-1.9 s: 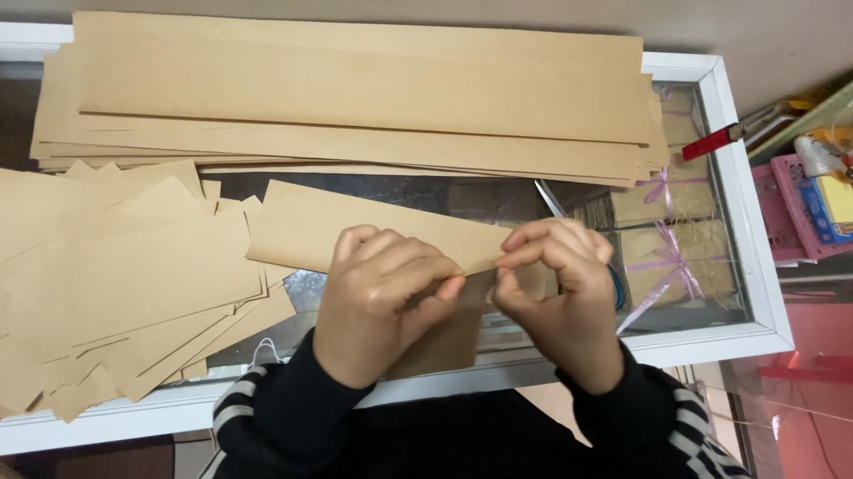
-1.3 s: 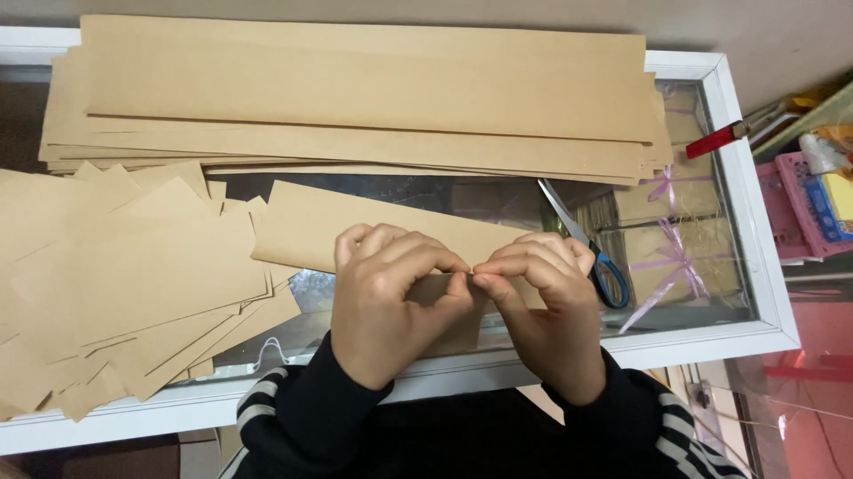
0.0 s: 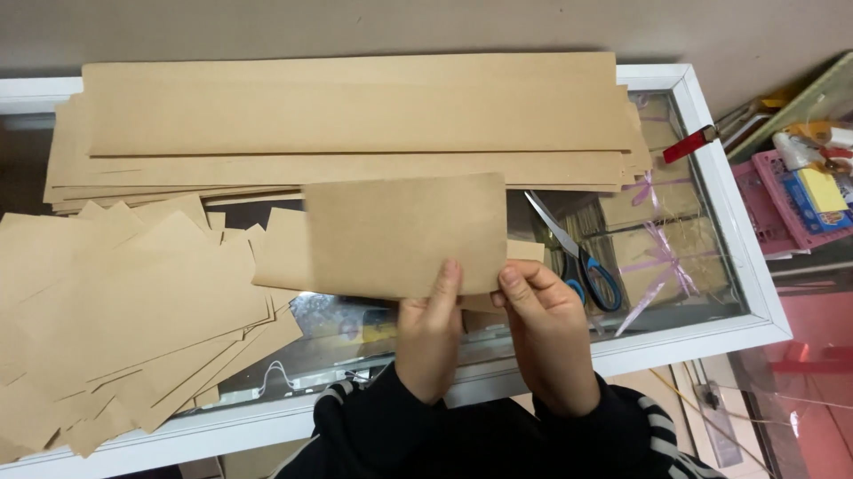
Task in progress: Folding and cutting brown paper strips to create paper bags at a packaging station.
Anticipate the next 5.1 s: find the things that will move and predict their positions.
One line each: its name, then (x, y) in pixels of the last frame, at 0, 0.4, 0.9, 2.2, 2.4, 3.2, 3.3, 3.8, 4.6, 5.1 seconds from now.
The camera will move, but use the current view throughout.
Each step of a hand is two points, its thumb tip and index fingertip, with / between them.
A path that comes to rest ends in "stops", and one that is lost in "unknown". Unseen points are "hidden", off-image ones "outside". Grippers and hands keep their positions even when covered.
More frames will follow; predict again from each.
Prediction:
folded brown paper piece: (407, 237) (346, 239) (341, 217) (342, 222) (340, 222) (341, 224) (339, 225) (324, 224) (302, 227) (303, 228)
black and blue scissors: (576, 254) (573, 255) (576, 263) (449, 281) (458, 284) (477, 283) (473, 285) (461, 282) stops
left hand: (458, 268)/(474, 265) (416, 246)/(398, 224) (404, 233)/(389, 208) (389, 231)/(413, 204) (388, 231)/(410, 205) (382, 233)/(399, 207) (379, 232)/(399, 208) (371, 230)/(392, 208) (363, 231)/(392, 208) (361, 232)/(388, 209)
right hand: (505, 277)/(497, 276) (578, 288)/(585, 270) (587, 302)/(597, 270) (435, 368)/(448, 280) (433, 370)/(449, 281) (426, 373)/(446, 288) (426, 372)/(445, 289) (426, 363)/(443, 289) stops

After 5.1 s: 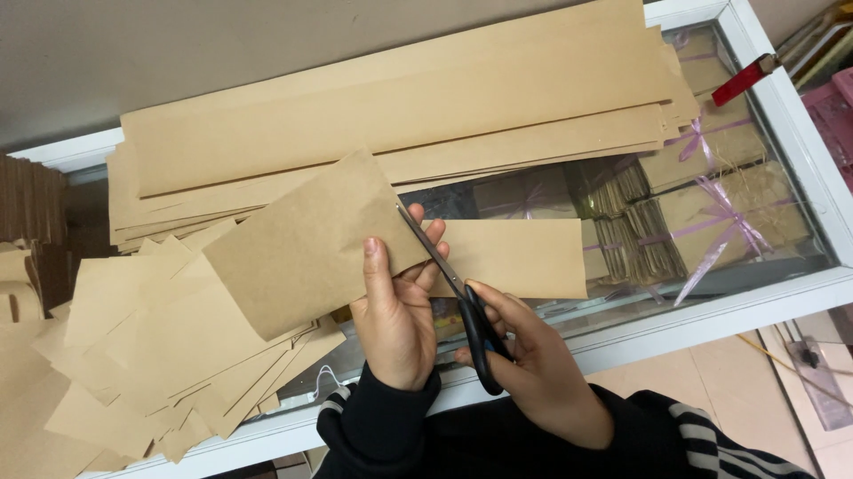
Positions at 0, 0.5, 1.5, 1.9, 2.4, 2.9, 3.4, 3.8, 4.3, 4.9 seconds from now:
folded brown paper piece: (317, 245) (322, 245) (368, 264) (368, 264) (375, 264) (371, 266) (374, 270) (386, 274) stops
left hand: (372, 242)/(400, 212) (373, 242)/(402, 213) (410, 271)/(429, 242) (408, 271)/(429, 243) (407, 271)/(433, 244) (405, 272)/(433, 243) (412, 279)/(431, 251) (422, 287)/(414, 256) stops

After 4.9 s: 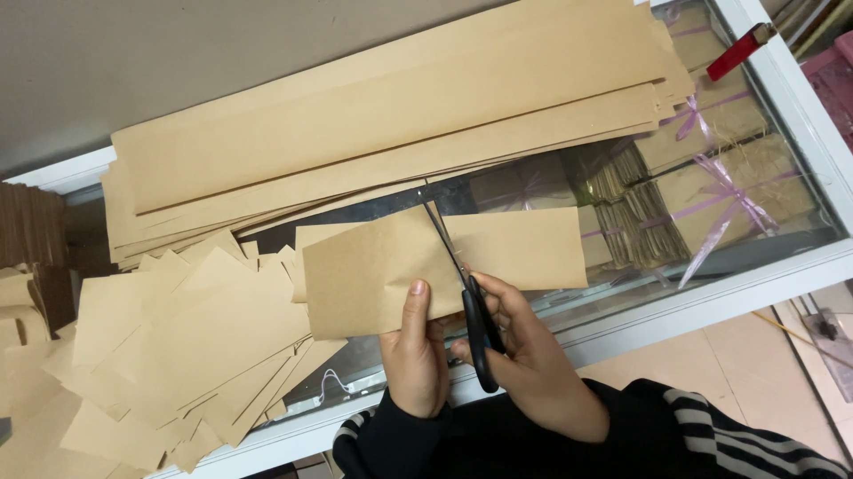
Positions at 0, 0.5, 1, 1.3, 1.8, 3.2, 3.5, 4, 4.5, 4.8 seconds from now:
folded brown paper piece: (381, 274) (382, 274) (368, 275) (369, 277) (358, 273) (302, 260) (318, 255) (330, 254) stops
black and blue scissors: (468, 285) (466, 284) (491, 264) (701, 199) (774, 210) (444, 287) (432, 298) stops
left hand: (417, 285)/(409, 253) (416, 284)/(404, 252) (413, 283)/(409, 253) (415, 286)/(392, 253) (439, 290)/(426, 264) (392, 260)/(394, 253) (383, 268)/(384, 247) (388, 272)/(395, 251) stops
right hand: (457, 346)/(466, 274) (460, 342)/(465, 274) (480, 318)/(492, 255) (673, 223)/(674, 218) (797, 221)/(743, 227) (449, 361)/(447, 281) (437, 374)/(436, 287) stops

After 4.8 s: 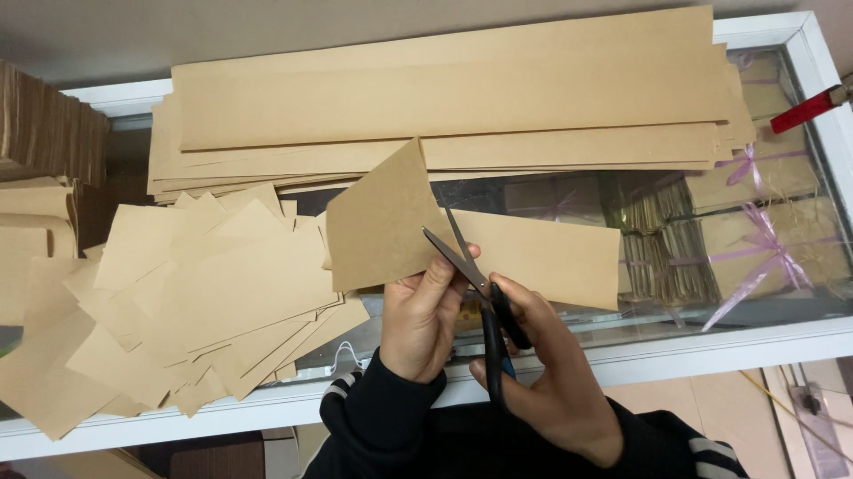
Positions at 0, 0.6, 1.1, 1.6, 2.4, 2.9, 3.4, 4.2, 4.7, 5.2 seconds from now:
folded brown paper piece: (386, 226) (377, 226) (371, 226) (370, 227) (386, 229) (408, 238) (403, 238) (408, 234) (389, 254) (380, 256)
left hand: (447, 255)/(453, 238) (443, 252)/(449, 236) (437, 251)/(447, 238) (439, 250)/(448, 239) (453, 265)/(464, 261) (474, 280)/(479, 293) (472, 278)/(480, 289) (433, 264)/(471, 251) (450, 270)/(450, 277) (451, 269)/(454, 271)

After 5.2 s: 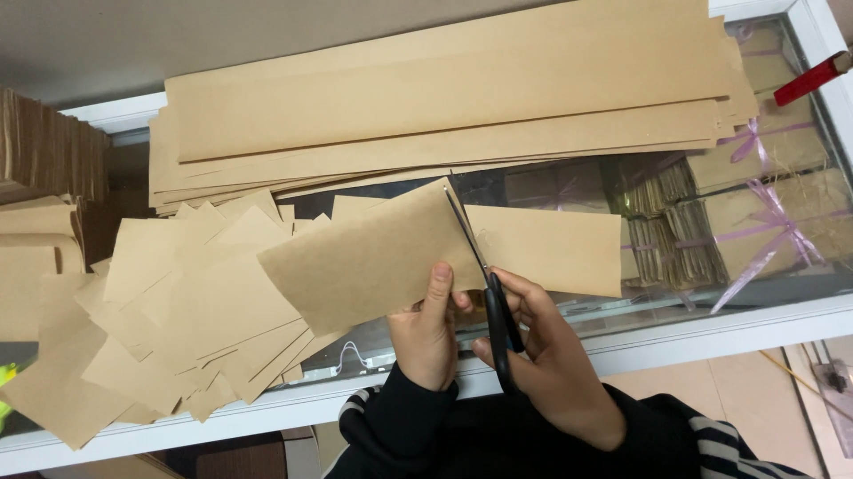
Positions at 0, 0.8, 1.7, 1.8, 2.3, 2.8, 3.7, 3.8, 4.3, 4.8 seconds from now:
folded brown paper piece: (373, 257) (382, 253) (549, 193) (580, 186) (699, 165) (722, 159) (357, 160) (294, 180) (263, 245) (273, 246)
black and blue scissors: (488, 278) (487, 276) (608, 257) (630, 257) (714, 258) (718, 261) (761, 285) (799, 271) (662, 236) (764, 259)
left hand: (444, 266)/(448, 267) (444, 265)/(447, 263) (582, 228)/(580, 228) (606, 226)/(604, 220) (704, 217)/(695, 217) (717, 211)/(705, 206) (395, 187)/(399, 213) (332, 200)/(331, 196) (282, 264)/(318, 248) (419, 255)/(376, 211)
right hand: (475, 349)/(489, 272) (477, 342)/(490, 270) (587, 301)/(615, 257) (607, 297)/(637, 257) (690, 286)/(721, 258) (704, 284)/(727, 257) (769, 283)/(742, 282) (797, 268)/(778, 283) (661, 264)/(673, 235) (752, 286)/(769, 261)

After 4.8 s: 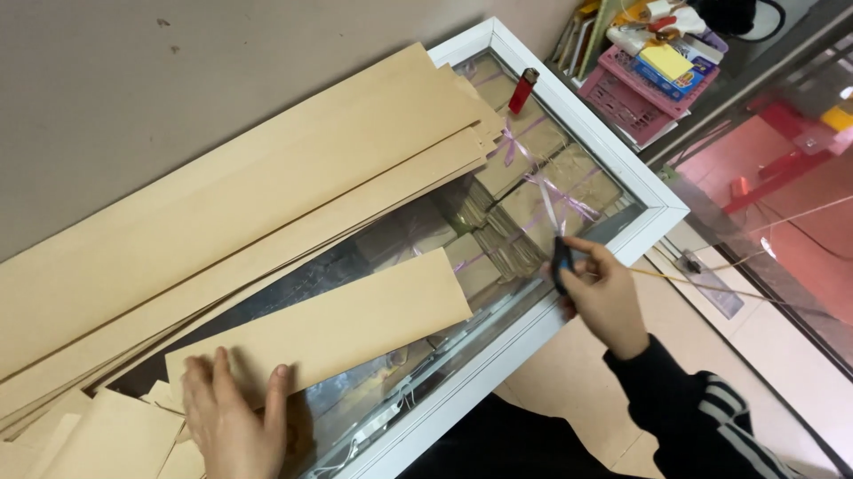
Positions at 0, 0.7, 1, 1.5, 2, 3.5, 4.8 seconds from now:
black and blue scissors: (558, 239) (508, 230) stops
long brown paper strip: (324, 333) (330, 340) (325, 345) (320, 354) (313, 418) (291, 462) (320, 444)
left hand: (281, 374)/(219, 351) (287, 370)/(198, 363) (287, 372)/(200, 364) (237, 384)/(154, 369) outside (238, 408)/(214, 386) (283, 409)/(277, 388)
right hand: (554, 269)/(558, 243) (497, 268)/(499, 234) (422, 356)/(412, 263) (429, 357)/(415, 281) (396, 342)/(369, 271) outside/(368, 447) (329, 352)/(325, 360)

